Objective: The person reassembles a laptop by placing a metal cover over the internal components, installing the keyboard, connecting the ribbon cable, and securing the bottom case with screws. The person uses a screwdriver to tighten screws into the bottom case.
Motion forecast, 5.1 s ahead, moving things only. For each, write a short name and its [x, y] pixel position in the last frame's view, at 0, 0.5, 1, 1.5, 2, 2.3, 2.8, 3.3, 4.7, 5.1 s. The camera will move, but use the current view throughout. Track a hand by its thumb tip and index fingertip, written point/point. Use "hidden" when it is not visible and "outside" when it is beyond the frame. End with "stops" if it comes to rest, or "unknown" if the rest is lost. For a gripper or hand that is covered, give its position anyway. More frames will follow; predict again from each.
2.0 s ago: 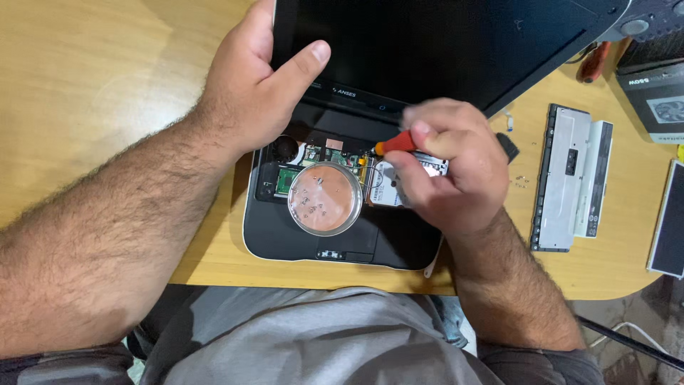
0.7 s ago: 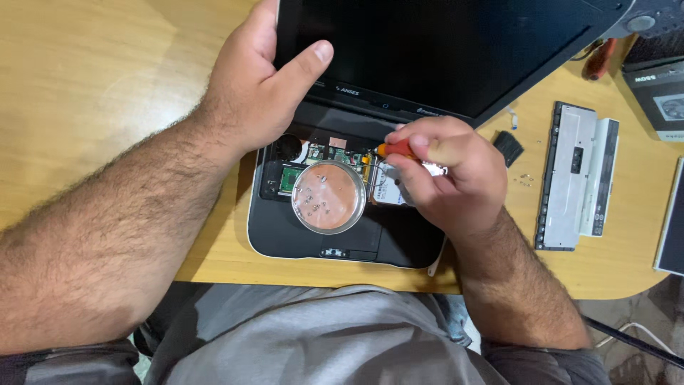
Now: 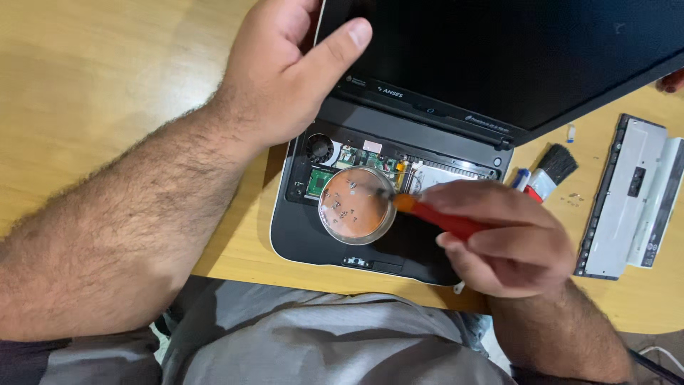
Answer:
red and orange screwdriver: [425, 212] [387, 212] [470, 208] [475, 207] [465, 211] [461, 221] [464, 233] [479, 233] [423, 222] [419, 226]
left hand: [362, 26]/[363, 18] [320, 29]/[311, 15] [375, 199]/[403, 173] [399, 181]/[396, 183] [395, 186]/[388, 180] [393, 189]/[386, 186] [406, 201]/[391, 202] [392, 234]/[417, 183] [391, 113]/[371, 93] [333, 8]/outside
right hand: [447, 240]/[480, 241] [404, 240]/[416, 235] [502, 238]/[529, 245] [507, 237]/[539, 242] [485, 239]/[521, 252] [470, 254]/[530, 261] [476, 262]/[522, 267] [491, 262]/[540, 264] [415, 237]/[434, 229] [417, 242]/[434, 238]

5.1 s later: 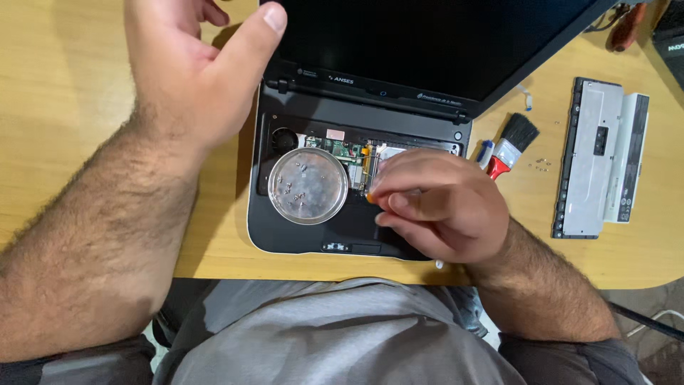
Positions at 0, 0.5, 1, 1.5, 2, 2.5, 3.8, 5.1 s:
left hand: [270, 5]/outside [307, 35]/outside [310, 38]/[304, 6] [314, 40]/[306, 1] [316, 42]/outside [314, 42]/outside [315, 45]/outside [317, 44]/outside
right hand: [381, 215]/[391, 206] [380, 220]/[399, 190] [381, 220]/[399, 210] [390, 204]/[402, 198] [364, 218]/[391, 205] [388, 216]/[388, 185] [370, 209]/[396, 198] [388, 212]/[402, 204]

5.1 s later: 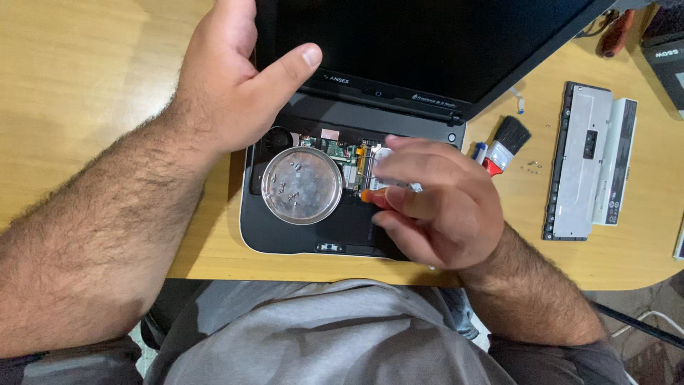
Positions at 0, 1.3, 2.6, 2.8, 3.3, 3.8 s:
red and orange screwdriver: [377, 197] [370, 198] [432, 179] [437, 177] [466, 182] [530, 170]
round metal screw dish: [301, 186] [301, 186] [311, 192] [293, 172] [202, 101] [201, 87]
left hand: [313, 44]/outside [310, 47]/outside [291, 231]/[332, 168] [273, 220]/[320, 134] [208, 153]/[211, 65] [229, 137]/[213, 31]
right hand: [382, 213]/[396, 206] [370, 215]/[380, 202] [447, 195]/[478, 192] [453, 196]/[487, 191] [469, 187]/[492, 173] [539, 178]/[588, 152]

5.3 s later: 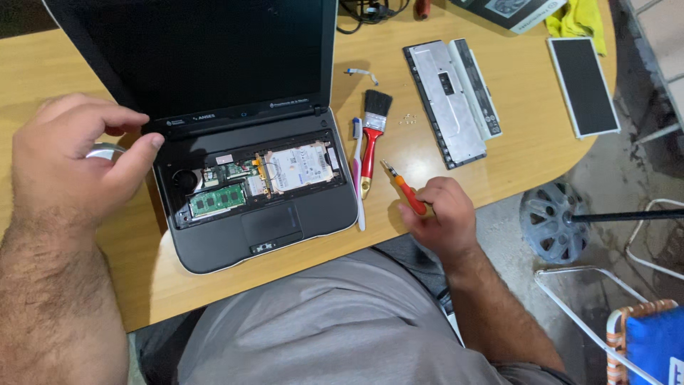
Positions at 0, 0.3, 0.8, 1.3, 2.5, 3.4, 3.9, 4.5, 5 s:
silver metal cover plate: [447, 102] [447, 102] [447, 102] [445, 100] [432, 82] [251, 177] [256, 175] [256, 181] [258, 181]
left hand: [155, 134]/[143, 121] [160, 135]/[150, 126] [174, 144]/[162, 135] [180, 153]/[171, 142] [179, 157]/[169, 141] [171, 176]/[182, 168] [196, 224]/[198, 165] [194, 226]/[188, 177] [186, 218]/[179, 182]
right hand: [401, 203]/[417, 200] [420, 206]/[429, 198] [448, 164]/[483, 141] [444, 159]/[472, 137] [450, 166]/[473, 124] [331, 188]/[304, 147] [337, 191]/[315, 149] [333, 173]/[315, 146] [333, 166]/[332, 143]

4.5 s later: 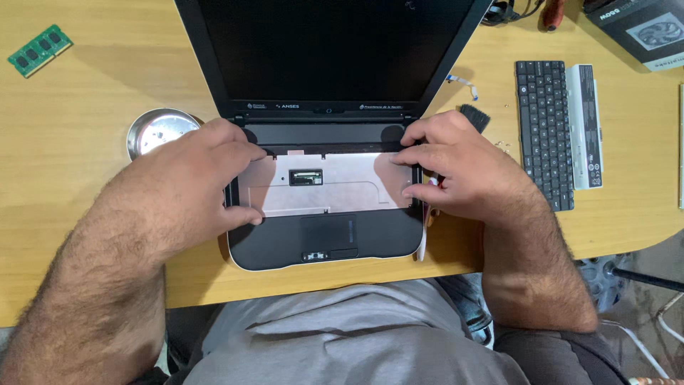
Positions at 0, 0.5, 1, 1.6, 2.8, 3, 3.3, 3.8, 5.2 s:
left hand: [254, 221]/[257, 165] [248, 210]/[247, 168] [252, 211]/[238, 189] [257, 218]/[249, 162] [296, 206]/[301, 188] [303, 201]/[304, 189] [300, 200]/[311, 188] [293, 206]/[319, 189] [303, 241]/[313, 192]
right hand: [406, 192]/[394, 158] [409, 185]/[412, 158] [409, 201]/[411, 158] [413, 211]/[405, 154] [418, 199]/[406, 170] [416, 202]/[405, 168] [416, 191]/[409, 172] [410, 188]/[400, 165] [415, 206]/[426, 167]

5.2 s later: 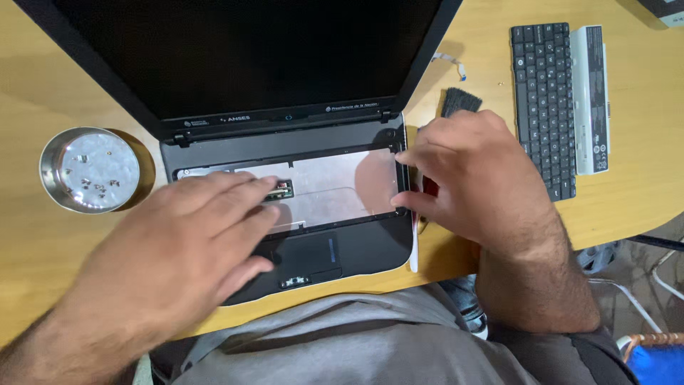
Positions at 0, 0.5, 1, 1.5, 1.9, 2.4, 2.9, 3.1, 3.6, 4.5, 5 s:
round metal screw dish: [92, 170] [92, 170] [92, 170] [92, 170] [92, 170] [92, 170] [92, 170] [92, 170] [92, 170] [90, 165] [70, 163]
left hand: [268, 269]/[274, 211] [232, 251]/[226, 192] [207, 245]/[188, 189] [188, 217]/[186, 206] [150, 211]/[130, 206] [196, 237]/[169, 206] [210, 229]/[169, 188] [205, 229]/[167, 192] [205, 225]/[169, 192] [139, 200]/[81, 154] [127, 192]/[96, 146]
right hand: [397, 209]/[407, 165] [404, 203]/[395, 155] [381, 206]/[369, 160] [371, 203]/[360, 160] [376, 210]/[363, 163] [376, 213]/[357, 164] [345, 209]/[358, 209] [352, 208]/[353, 201] [358, 211]/[355, 197] [377, 201]/[363, 172] [355, 207]/[353, 177]

